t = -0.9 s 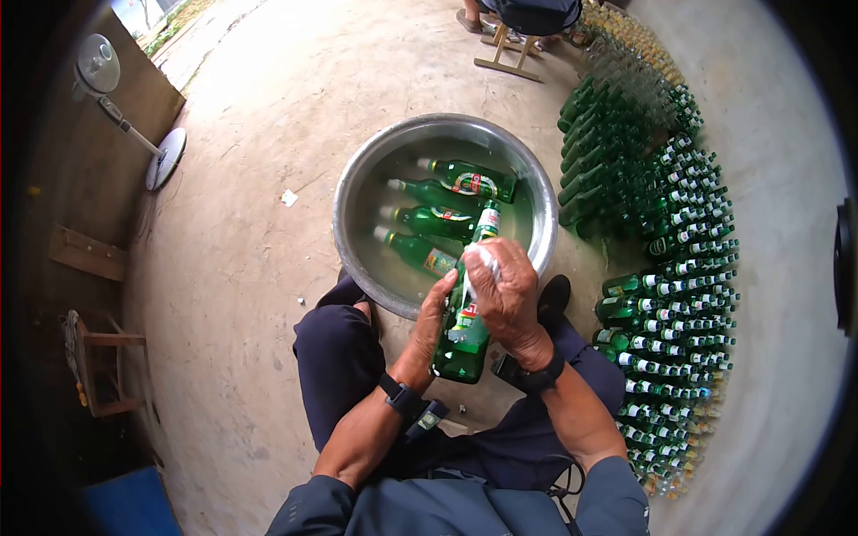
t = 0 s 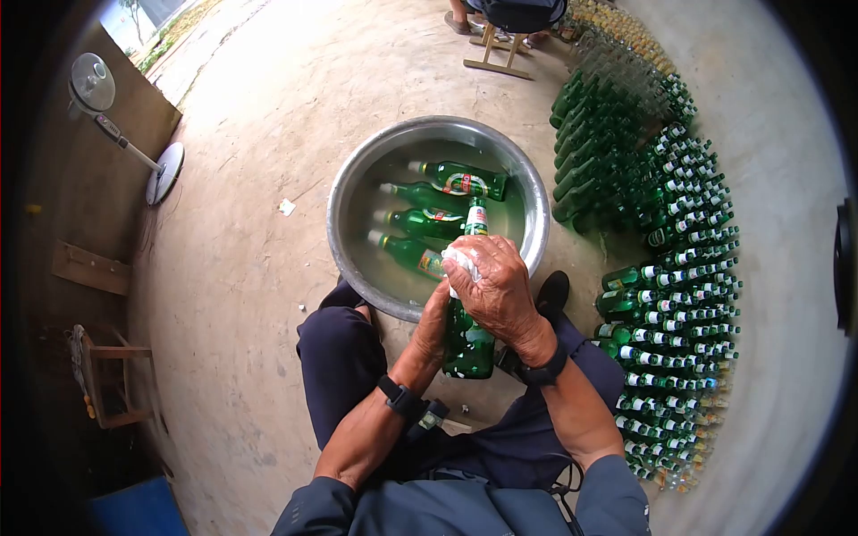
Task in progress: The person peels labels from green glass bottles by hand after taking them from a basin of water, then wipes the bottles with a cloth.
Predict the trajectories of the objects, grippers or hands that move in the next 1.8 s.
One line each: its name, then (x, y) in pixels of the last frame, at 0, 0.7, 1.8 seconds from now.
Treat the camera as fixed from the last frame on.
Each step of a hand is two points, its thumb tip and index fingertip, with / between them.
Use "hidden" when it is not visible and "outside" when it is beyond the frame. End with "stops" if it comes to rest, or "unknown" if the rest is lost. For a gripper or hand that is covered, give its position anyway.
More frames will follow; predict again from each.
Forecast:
crumpled white paper label: (461, 261) (454, 282) (466, 279)
left hand: (449, 272)/(475, 272) (430, 267)/(459, 269) (452, 276)/(468, 270)
right hand: (447, 267)/(454, 252) (435, 289)/(448, 278) (449, 270)/(448, 282)

